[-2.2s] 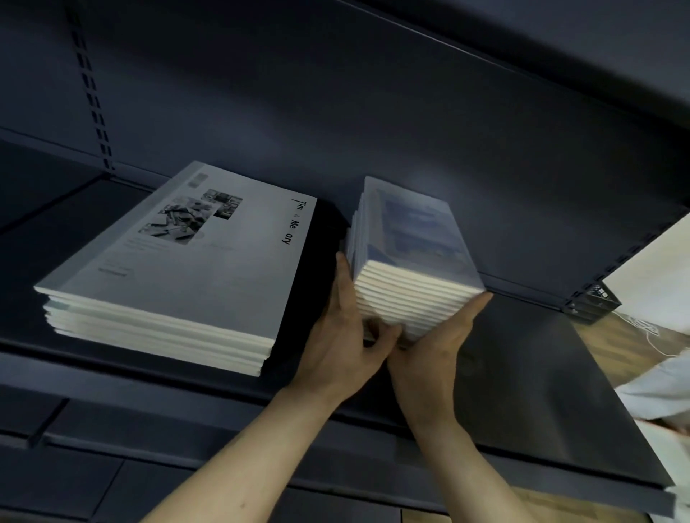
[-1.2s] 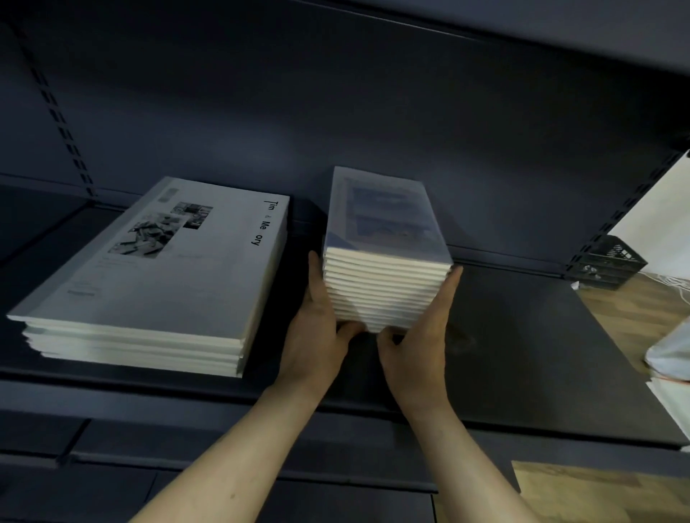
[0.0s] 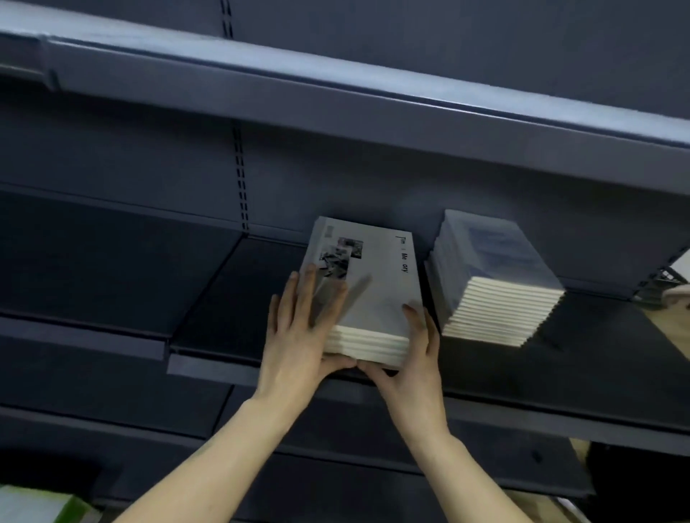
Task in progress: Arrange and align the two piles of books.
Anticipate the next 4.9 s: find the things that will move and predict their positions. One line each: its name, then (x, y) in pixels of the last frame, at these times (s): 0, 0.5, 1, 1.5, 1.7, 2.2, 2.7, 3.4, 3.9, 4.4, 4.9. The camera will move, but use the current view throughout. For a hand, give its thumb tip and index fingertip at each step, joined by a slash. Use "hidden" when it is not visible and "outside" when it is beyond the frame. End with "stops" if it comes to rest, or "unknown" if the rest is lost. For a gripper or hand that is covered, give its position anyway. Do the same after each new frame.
stack of large white books with photo covers: (364, 289) (361, 280) (357, 274) (354, 268) (353, 270) (353, 272) (355, 273) (352, 273) (353, 274) (354, 273) (347, 272)
left hand: (355, 365)/(336, 283) (349, 342)/(335, 272) (351, 339)/(333, 262) (362, 335)/(365, 275) (368, 341)/(366, 274) (355, 322)/(337, 265) (342, 336)/(288, 268) (317, 312)/(275, 268) (328, 317)/(281, 270) (339, 333)/(281, 267) (322, 327)/(283, 271)
right hand: (357, 361)/(400, 303) (362, 345)/(401, 287) (355, 340)/(413, 275) (334, 331)/(366, 277) (344, 318)/(370, 278) (350, 315)/(367, 281) (372, 321)/(419, 285) (397, 316)/(414, 289) (378, 321)/(415, 286) (362, 327)/(414, 290) (324, 320)/(348, 284)

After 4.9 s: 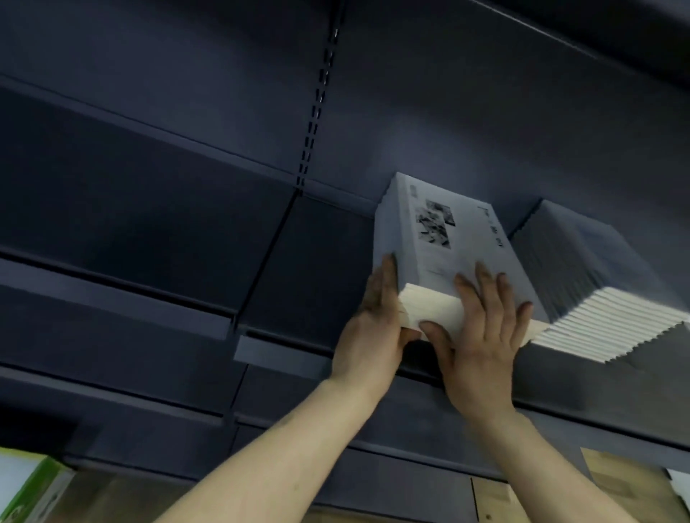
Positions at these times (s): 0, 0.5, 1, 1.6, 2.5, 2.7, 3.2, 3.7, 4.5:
left hand: (421, 322)/(385, 249) (421, 315)/(392, 247) (436, 308)/(398, 239) (434, 308)/(414, 247) (435, 317)/(420, 256) (435, 318)/(385, 249) (404, 340)/(358, 261) (397, 314)/(381, 262) (412, 313)/(390, 243)
right hand: (429, 315)/(467, 276) (511, 310)/(525, 286) (516, 311)/(512, 288) (516, 314)/(525, 294) (488, 306)/(527, 287) (452, 310)/(478, 278) (399, 297)/(398, 253) (393, 296)/(410, 252) (400, 298)/(410, 252)

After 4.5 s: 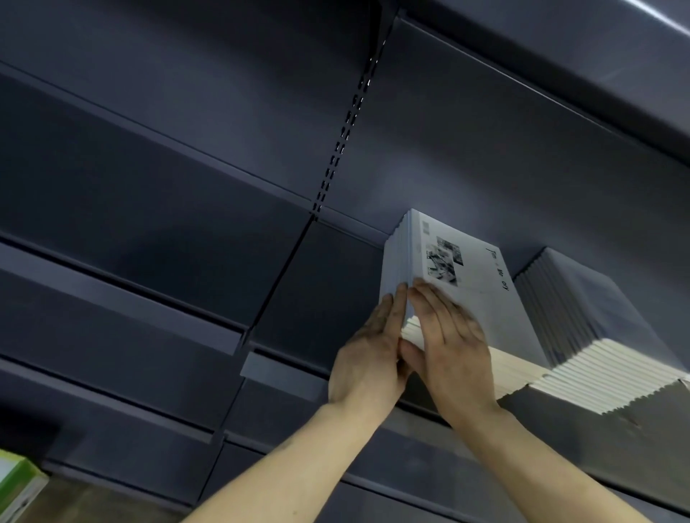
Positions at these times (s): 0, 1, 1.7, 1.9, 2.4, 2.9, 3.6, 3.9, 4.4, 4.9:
stack of large white books with photo covers: (459, 300) (460, 300) (462, 301) (464, 302) (463, 298) (464, 297) (466, 301) (475, 306) (489, 317) (481, 314)
left hand: (416, 345)/(400, 276) (403, 348)/(400, 287) (405, 351)/(402, 285) (429, 357)/(407, 288) (421, 352)/(409, 289) (422, 362)/(416, 294) (421, 371)/(415, 302) (439, 375)/(440, 312) (417, 382)/(408, 307) (404, 383)/(399, 314)
right hand: (405, 330)/(418, 287) (405, 328)/(416, 288) (411, 331)/(420, 287) (423, 333)/(465, 287) (417, 339)/(448, 303) (416, 340)/(446, 303) (450, 361)/(508, 321) (449, 375)/(510, 327) (476, 390)/(556, 349) (477, 388)/(546, 352)

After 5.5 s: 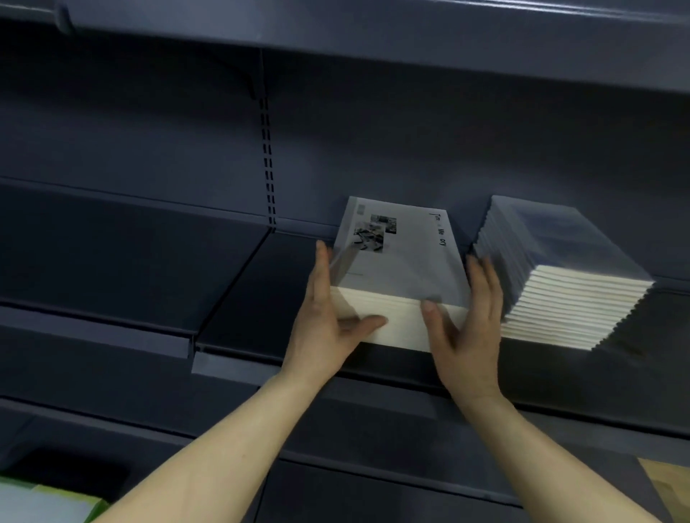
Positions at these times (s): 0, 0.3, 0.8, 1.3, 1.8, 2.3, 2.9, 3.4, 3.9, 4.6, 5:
stack of large white books with photo covers: (400, 270) (394, 266) (390, 263) (395, 264) (396, 262) (398, 263) (395, 260) (396, 259) (395, 263) (373, 258) (367, 256)
left hand: (389, 316)/(318, 238) (385, 322)/(322, 249) (376, 322)/(324, 258) (380, 338)/(334, 257) (383, 343)/(329, 253) (384, 339)/(332, 250) (400, 341)/(341, 247) (391, 335)/(322, 252) (388, 330)/(330, 248) (351, 297)/(324, 254) (345, 295)/(330, 263)
right hand: (426, 299)/(471, 257) (420, 300)/(461, 264) (416, 300)/(456, 263) (425, 302)/(458, 273) (435, 295)/(461, 273) (435, 297)/(460, 275) (396, 307)/(456, 262) (384, 325)/(454, 267) (382, 329)/(448, 271) (354, 325)/(371, 274) (362, 328)/(375, 273)

